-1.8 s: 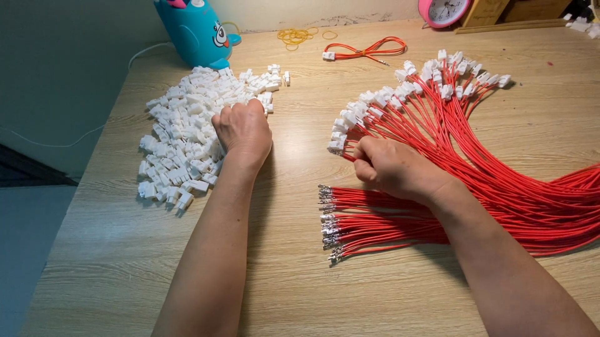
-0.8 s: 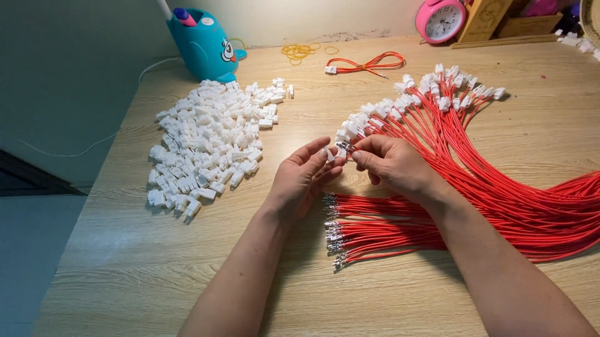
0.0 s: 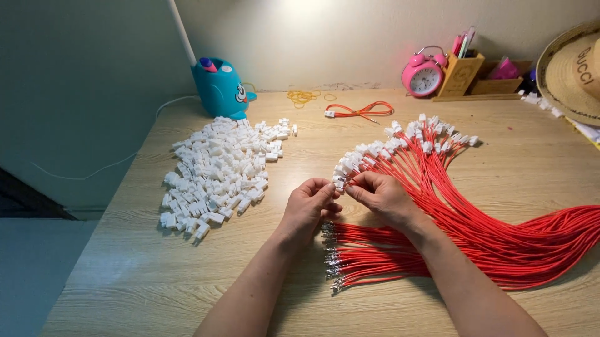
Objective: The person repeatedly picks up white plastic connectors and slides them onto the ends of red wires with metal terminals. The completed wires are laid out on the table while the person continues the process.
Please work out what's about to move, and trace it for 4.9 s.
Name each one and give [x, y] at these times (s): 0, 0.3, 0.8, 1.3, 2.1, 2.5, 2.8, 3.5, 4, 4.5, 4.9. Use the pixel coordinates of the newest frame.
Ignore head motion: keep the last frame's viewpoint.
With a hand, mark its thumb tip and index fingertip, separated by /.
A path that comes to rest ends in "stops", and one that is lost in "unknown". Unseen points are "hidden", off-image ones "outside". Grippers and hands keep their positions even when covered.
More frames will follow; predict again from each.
white plastic connector: [336, 190] [330, 189] [325, 190] [332, 188] [339, 187] [343, 192] [344, 192] [347, 192] [346, 193] [337, 197] [329, 200]
small bunch of red wires with metal terminals: [349, 184] [351, 183] [352, 188] [355, 186] [355, 185] [355, 188] [355, 188] [358, 188] [360, 181] [374, 166] [353, 187]
single red wire: hidden hidden hidden hidden hidden hidden hidden hidden [355, 197] [368, 210] [354, 206]
left hand: [333, 183]/[334, 185] [333, 188]/[332, 179] [319, 183]/[316, 178] [324, 183]/[328, 178] [331, 182]/[334, 178] [338, 186]/[339, 184] [341, 186]/[340, 186] [345, 189]/[341, 186] [346, 191]/[342, 187] [337, 202]/[342, 199] [351, 189]/[348, 180]
right hand: [347, 189]/[348, 188] [351, 183]/[350, 189] [355, 191]/[354, 202] [352, 190]/[356, 200] [354, 193]/[357, 198] [355, 197]/[356, 197] [354, 194]/[355, 195] [353, 194]/[356, 200] [354, 185]/[354, 187] [371, 172]/[368, 172] [351, 193]/[352, 192]

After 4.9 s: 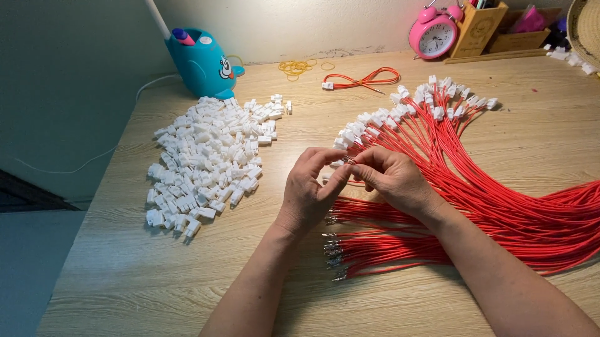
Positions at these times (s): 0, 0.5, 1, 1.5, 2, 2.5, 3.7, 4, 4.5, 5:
left hand: [349, 165]/[346, 155] [345, 163]/[345, 163] [342, 163]/[342, 165] [341, 158]/[341, 160] [342, 159]/[337, 162] [341, 164]/[332, 165] [324, 161]/[325, 153] [307, 150]/[306, 141] [288, 141]/[292, 129] [275, 127]/[272, 131]
right hand: [350, 168]/[351, 166] [351, 169]/[350, 167] [350, 169]/[350, 167] [353, 163]/[354, 163] [354, 161]/[356, 161] [356, 164]/[355, 162] [361, 157]/[357, 158] [357, 162]/[353, 157] stops

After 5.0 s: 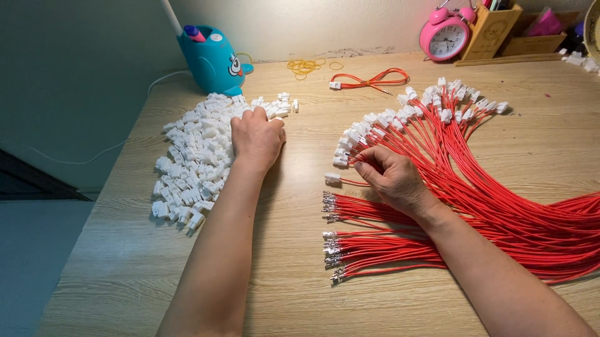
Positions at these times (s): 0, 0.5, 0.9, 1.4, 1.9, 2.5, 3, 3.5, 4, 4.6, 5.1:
white plastic connector: hidden hidden hidden hidden [312, 118] [336, 159] [335, 163] [336, 164] [339, 164] stops
left hand: [280, 125]/[278, 129] [279, 125]/[278, 129] [270, 128]/[273, 131] [293, 130]/[292, 128] [313, 120]/[308, 114] [331, 166]/[333, 154] [332, 168]/[334, 153] [334, 171]/[336, 157] [335, 169]/[335, 158] [336, 171]/[339, 161] [337, 169]/[341, 160]

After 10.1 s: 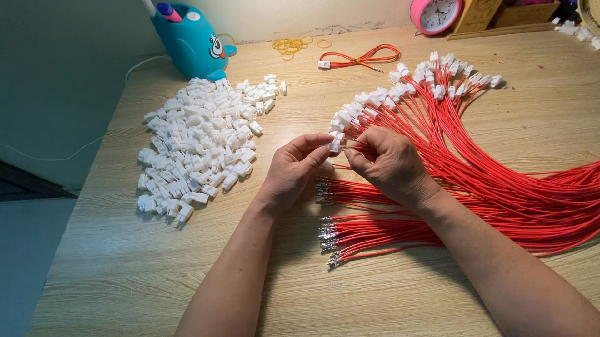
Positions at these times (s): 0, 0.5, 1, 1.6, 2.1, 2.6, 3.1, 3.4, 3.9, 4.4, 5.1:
white plastic connector: [335, 147] [337, 149] [337, 150] [334, 147] [331, 146] [334, 147] [337, 147] [340, 149] [336, 148] [328, 148] [329, 159]
small bunch of red wires with metal terminals: [351, 145] [350, 145] [351, 146] [350, 143] [350, 141] [351, 143] [351, 142] [352, 142] [351, 141] [359, 126] [341, 156]
left hand: [331, 148]/[335, 137] [333, 149]/[337, 138] [335, 150]/[337, 137] [330, 148]/[336, 137] [326, 148]/[334, 136] [328, 149]/[336, 137] [332, 148]/[338, 138] [337, 148]/[341, 137] [335, 149]/[337, 138] [325, 149]/[328, 140] [328, 163]/[325, 158]
right hand: [349, 152]/[353, 150] [347, 153]/[352, 152] [349, 153]/[353, 150] [351, 152]/[352, 153] [351, 148]/[356, 151] [351, 150]/[356, 153] [351, 151]/[355, 154] [349, 150]/[353, 153] [351, 148]/[353, 153] [357, 131]/[356, 131] [344, 159]/[338, 158]

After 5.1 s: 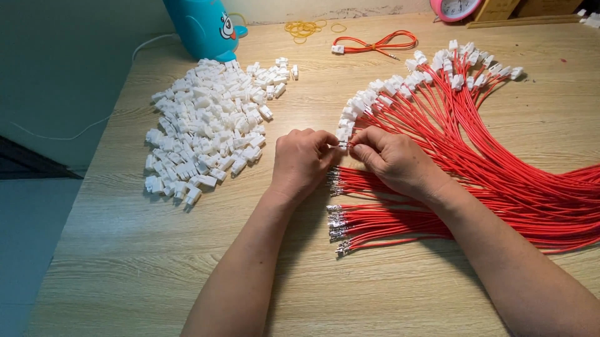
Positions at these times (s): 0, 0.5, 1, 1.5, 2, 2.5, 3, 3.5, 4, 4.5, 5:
white plastic connector: [341, 146] [340, 134] [340, 134] [340, 134] hidden hidden hidden hidden hidden hidden hidden
small bunch of red wires with metal terminals: [353, 143] [360, 129] [360, 131] [360, 131] [362, 132] [362, 130] [364, 128] [363, 131] stops
left hand: [339, 151]/[336, 145] [286, 128]/[291, 120] [271, 125]/[271, 127] [265, 117]/[269, 116] [341, 138]/[342, 128] [346, 138]/[347, 131] [333, 139]/[340, 130] [338, 130]/[340, 129] [341, 130]/[343, 132] stops
right hand: [357, 147]/[351, 146] [365, 131]/[359, 130] [366, 132]/[360, 131] [364, 132]/[358, 131] [364, 138]/[362, 134] [361, 137]/[360, 139] [363, 133]/[363, 135] [364, 136]/[366, 135] [363, 136]/[365, 134] [363, 138]/[364, 138] [361, 139]/[362, 138]

